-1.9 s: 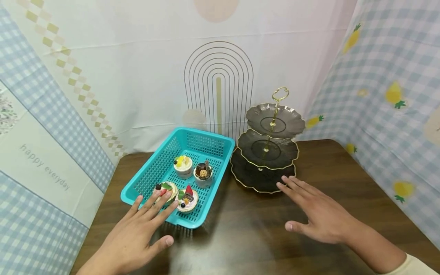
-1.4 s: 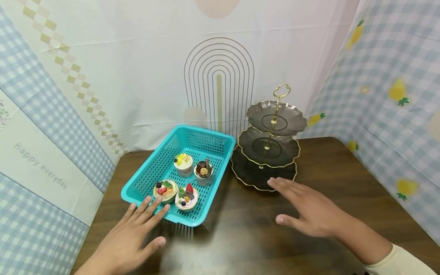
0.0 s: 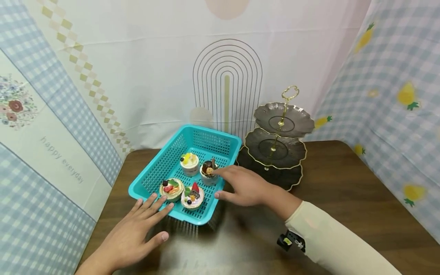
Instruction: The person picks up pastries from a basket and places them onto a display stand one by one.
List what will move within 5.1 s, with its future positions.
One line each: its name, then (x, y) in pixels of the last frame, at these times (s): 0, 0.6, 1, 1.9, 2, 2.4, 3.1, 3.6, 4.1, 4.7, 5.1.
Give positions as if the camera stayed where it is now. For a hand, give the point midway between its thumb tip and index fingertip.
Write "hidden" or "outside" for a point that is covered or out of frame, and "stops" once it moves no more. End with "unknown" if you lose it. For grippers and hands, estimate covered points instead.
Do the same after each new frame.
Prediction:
pink frosted strawberry tart: (192, 198) (192, 198) (192, 198) (189, 198) (189, 198) (191, 188) (212, 169) (241, 146) (267, 128) (287, 120) (288, 120)
right hand: (215, 182) (201, 187) (198, 190) (195, 200) (195, 200) (196, 188) (215, 170) (242, 148) (268, 130) (289, 124) (290, 125)

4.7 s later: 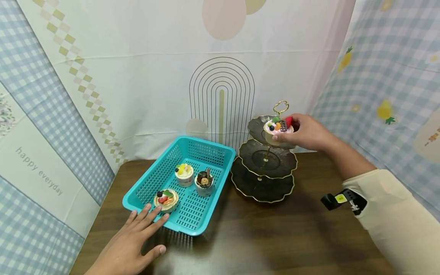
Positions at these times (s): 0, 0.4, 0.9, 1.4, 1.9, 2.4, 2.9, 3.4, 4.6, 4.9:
chocolate cupcake with cookie: (204, 183) (204, 183) (204, 183) (204, 183) (204, 183) (204, 183) (203, 181) (203, 181) (206, 161) (209, 159)
right hand: (280, 134) (281, 135) (281, 126) (275, 118) (228, 164) (211, 175) (206, 175) (208, 186) (208, 161) (213, 158)

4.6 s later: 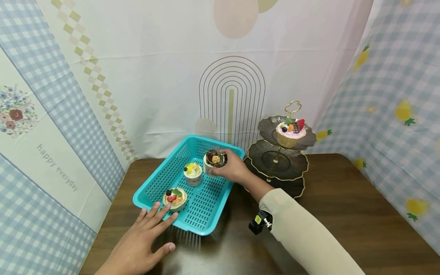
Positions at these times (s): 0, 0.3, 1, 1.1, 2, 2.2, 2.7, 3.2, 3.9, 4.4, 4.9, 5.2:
chocolate cupcake with cookie: (215, 161) (218, 159) (247, 158) (248, 158) (269, 159) (272, 159) (277, 159) stops
right hand: (217, 160) (221, 158) (248, 157) (251, 157) (271, 158) (274, 158) (279, 158) (281, 158) (288, 160) (268, 171) (238, 178) (221, 180)

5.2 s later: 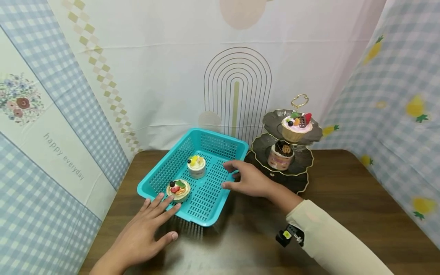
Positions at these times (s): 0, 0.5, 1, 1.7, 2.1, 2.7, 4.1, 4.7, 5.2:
cream swirl fruit tart: (178, 190) (178, 190) (178, 190) (178, 190) (177, 189) (175, 189) (174, 189) (195, 172) (216, 173)
right hand: (224, 174) (205, 177) (194, 185) (189, 190) (184, 194) (181, 192) (180, 192) (200, 176) (220, 175)

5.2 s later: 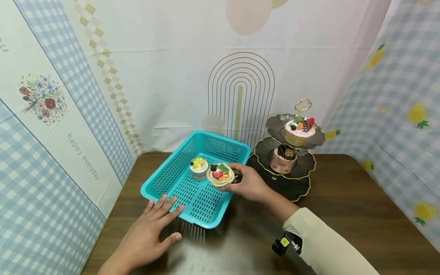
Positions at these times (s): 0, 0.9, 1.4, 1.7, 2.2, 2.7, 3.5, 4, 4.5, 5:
cream swirl fruit tart: (221, 175) (251, 181) (259, 180) (263, 178) (264, 176) stops
right hand: (224, 177) (253, 184) (262, 183) (265, 181) (267, 179) (272, 183) (245, 183) (224, 172) (212, 167) (205, 166)

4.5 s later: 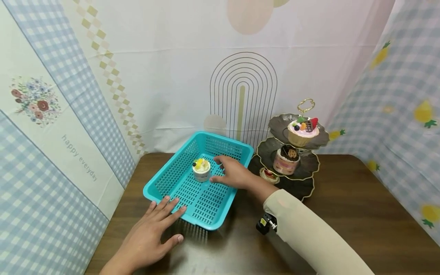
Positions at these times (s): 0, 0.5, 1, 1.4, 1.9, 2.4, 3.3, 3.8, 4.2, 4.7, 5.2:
white cupcake with yellow fruit: (201, 169) (201, 169) (201, 169) (201, 169) (201, 168) (200, 162) (228, 169) (252, 183) (265, 190) (277, 191) (286, 188)
right hand: (213, 168) (207, 167) (206, 170) (205, 170) (204, 170) (205, 163) (232, 167) (256, 181) (269, 189) (280, 191) (288, 189)

